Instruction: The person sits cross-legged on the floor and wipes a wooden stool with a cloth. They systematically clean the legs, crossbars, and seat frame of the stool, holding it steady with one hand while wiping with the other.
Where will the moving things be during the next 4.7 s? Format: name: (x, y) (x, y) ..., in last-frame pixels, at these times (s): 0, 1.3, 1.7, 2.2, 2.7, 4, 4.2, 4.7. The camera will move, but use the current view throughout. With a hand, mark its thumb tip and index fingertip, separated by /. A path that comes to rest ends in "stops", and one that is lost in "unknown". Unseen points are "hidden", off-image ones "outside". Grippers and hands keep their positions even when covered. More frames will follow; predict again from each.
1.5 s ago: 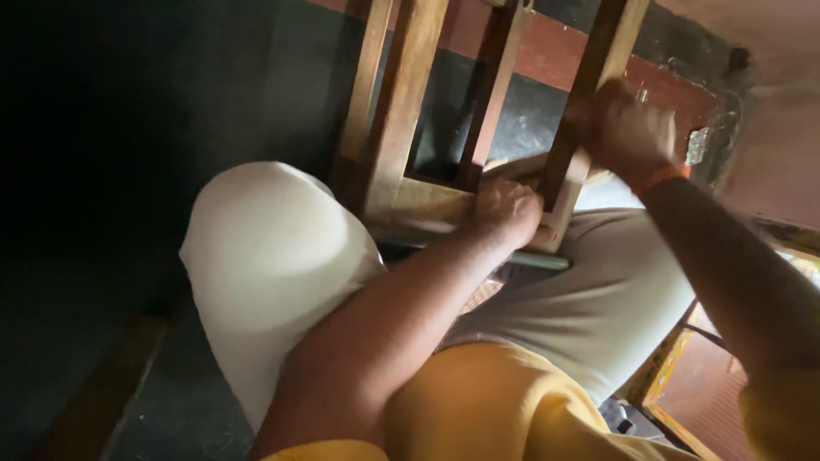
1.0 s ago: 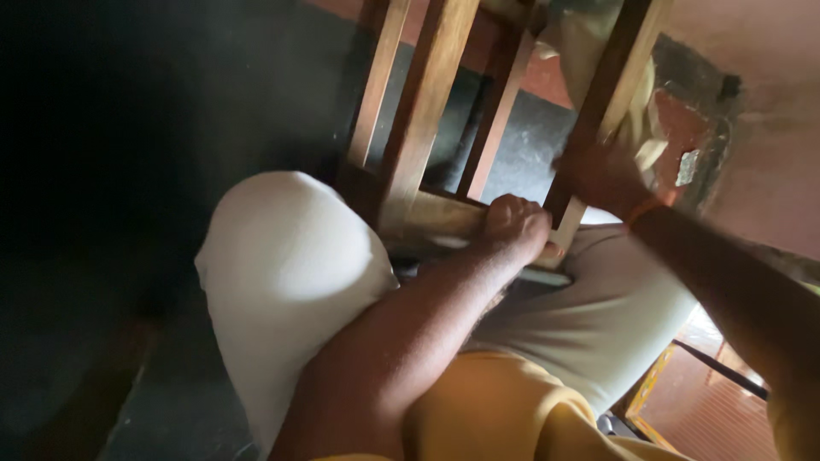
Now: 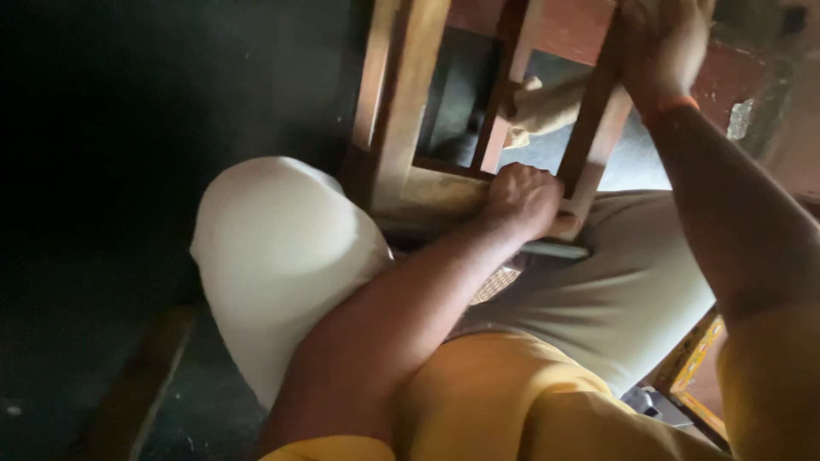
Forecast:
wooden stool: (493, 115) (490, 144) (528, 172) (542, 180) (537, 139) (528, 103) (524, 103) (523, 84)
cream cloth: (551, 105) (578, 215) (586, 216) (591, 222) (611, 200) (564, 175) (562, 169) (569, 158)
left hand: (554, 221)/(529, 209) (553, 209)/(550, 159) (491, 234)/(500, 160) (478, 219)/(468, 128) (421, 105)/(409, 91) (377, 99)/(385, 84) (376, 97)/(386, 83) (406, 24)/(413, 17)
right hand: (641, 28)/(647, 13) (584, 147)/(587, 139) (595, 223)/(582, 217) (591, 239)/(581, 235) (491, 204)/(475, 197) (419, 138)/(417, 134) (426, 141)/(423, 131) (449, 123)/(444, 118)

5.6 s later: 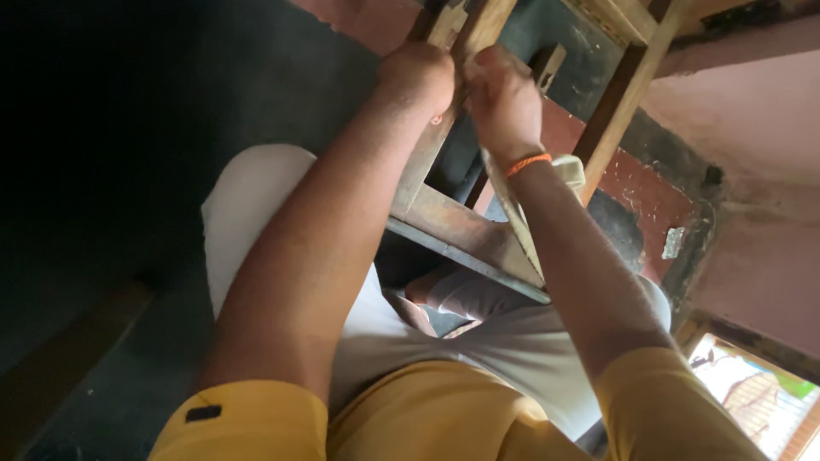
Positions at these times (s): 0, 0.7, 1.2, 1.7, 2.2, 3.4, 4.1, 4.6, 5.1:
wooden stool: (532, 134) (505, 142) (510, 128) (516, 129) (525, 139) (517, 147) (518, 146) (515, 137) (517, 147)
cream cloth: (532, 199) (523, 192) (512, 191) (527, 189) (568, 173) (531, 118) (548, 63) (582, 99) (576, 103)
left hand: (445, 103)/(431, 71) (439, 120)/(423, 67) (436, 121)/(420, 49) (454, 131)/(436, 44) (441, 131)/(428, 58) (485, 83)/(479, 14) (500, 69)/outside (501, 67)/outside (497, 71)/outside
right hand: (470, 86)/(471, 77) (470, 80)/(476, 80) (461, 113)/(454, 110) (462, 69)/(470, 52) (475, 39)/(487, 14) outside outside outside outside

